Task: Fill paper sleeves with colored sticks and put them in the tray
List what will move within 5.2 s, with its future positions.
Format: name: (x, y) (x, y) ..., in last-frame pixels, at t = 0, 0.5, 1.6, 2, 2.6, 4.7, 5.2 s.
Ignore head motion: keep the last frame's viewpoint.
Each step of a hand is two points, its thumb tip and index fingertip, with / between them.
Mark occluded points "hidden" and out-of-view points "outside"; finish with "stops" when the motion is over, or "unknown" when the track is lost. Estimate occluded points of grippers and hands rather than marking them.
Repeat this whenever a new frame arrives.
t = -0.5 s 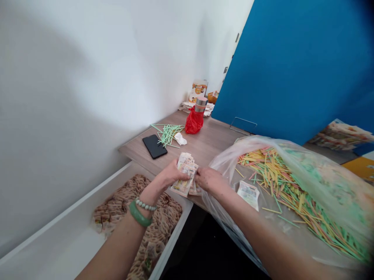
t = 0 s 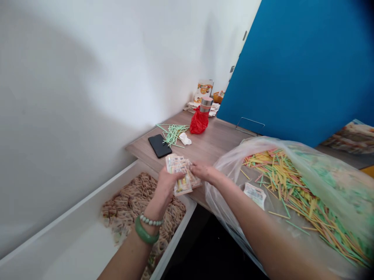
stack of filled paper sleeves: (182, 173) (181, 176) (187, 171) (142, 215) (84, 273) (99, 253) (104, 234)
left hand: (186, 175)/(179, 164) (187, 181)/(181, 167) (198, 183)/(192, 161) (167, 220)/(162, 195) (110, 256)/(108, 241) (112, 245)/(98, 232) unknown

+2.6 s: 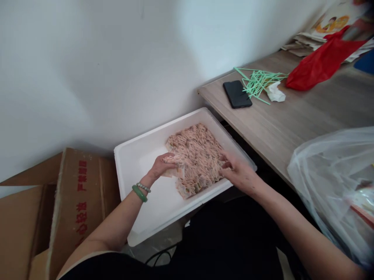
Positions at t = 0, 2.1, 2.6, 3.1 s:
stack of filled paper sleeves: (174, 165) (173, 161) (180, 150) hidden
left hand: (178, 166)/(175, 158) (173, 162)/(165, 151) unknown
right hand: (220, 171)/(215, 154) (242, 193)/(237, 188) (245, 196)/(237, 193) outside

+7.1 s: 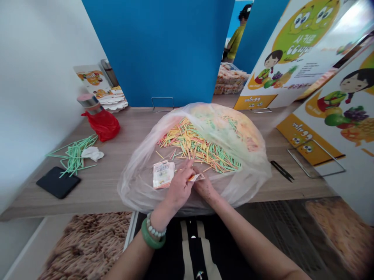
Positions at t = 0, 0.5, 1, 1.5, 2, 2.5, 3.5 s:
printed paper sleeve: (195, 178) (178, 177) (183, 181) (185, 180) (187, 182) (185, 177) (174, 173)
bunch of green sticks: hidden (196, 175) (200, 166) (192, 161) (191, 163) (189, 170) (184, 169)
left hand: (194, 178)/(199, 180) (181, 173)/(182, 169) (187, 177)/(187, 179) (191, 177)/(184, 185) (193, 181)/(190, 185) (192, 181)/(188, 186) (183, 174)/(186, 171)
right hand: (186, 175)/(184, 175) (190, 177)/(188, 177) (199, 164)/(198, 167) (191, 155)/(191, 160) (195, 154)/(195, 158) (187, 162)/(188, 168) (185, 174)/(185, 180)

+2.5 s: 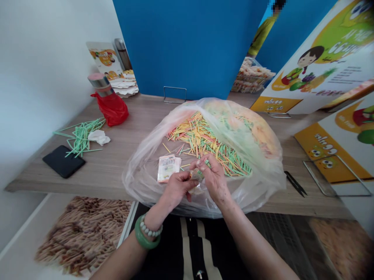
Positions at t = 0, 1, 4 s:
printed paper sleeve: (197, 178) (189, 171) (103, 175)
left hand: (202, 181)/(196, 186) (193, 173)/(195, 170) (175, 169)/(173, 163)
right hand: (200, 161)/(199, 167) (194, 173)/(193, 179) (208, 144)/(205, 143)

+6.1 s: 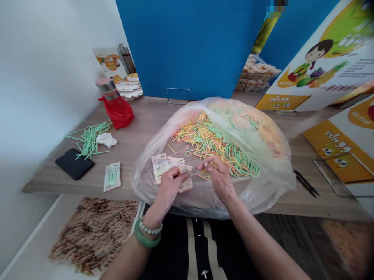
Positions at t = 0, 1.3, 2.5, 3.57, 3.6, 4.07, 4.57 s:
printed paper sleeve: hidden (186, 177) (120, 173) (116, 174) stops
bunch of colored sticks: (209, 165) (191, 169) hidden hidden hidden hidden hidden
printed paper sleeve: (163, 167) (163, 167) (163, 167) (170, 170) (171, 171) (190, 182) (201, 201)
right hand: (206, 163)/(203, 167) (191, 169)/(186, 165) (169, 169)/(173, 167) (179, 173)/(176, 177) (181, 172)/(176, 176) (201, 164)/(198, 162) (201, 151)/(199, 151)

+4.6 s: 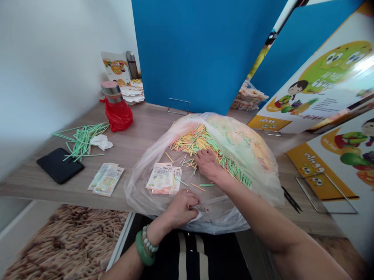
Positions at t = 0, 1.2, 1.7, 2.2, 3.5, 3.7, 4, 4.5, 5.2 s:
printed paper sleeve: (198, 213) (199, 213) (190, 195) hidden (173, 184) (180, 213) (178, 214) (178, 214) (185, 211)
bunch of yellow and orange sticks: hidden hidden hidden (195, 177) hidden hidden hidden hidden (193, 188)
left hand: (194, 211)/(190, 213) (195, 211)/(191, 214) (190, 197)/(190, 199) (190, 186)/(195, 188) (181, 190)/(184, 180) (177, 210)/(182, 212) (174, 213)/(180, 216) (175, 213)/(179, 217) (186, 209)/(186, 214)
right hand: (199, 162)/(196, 161) (198, 149)/(197, 150) unknown

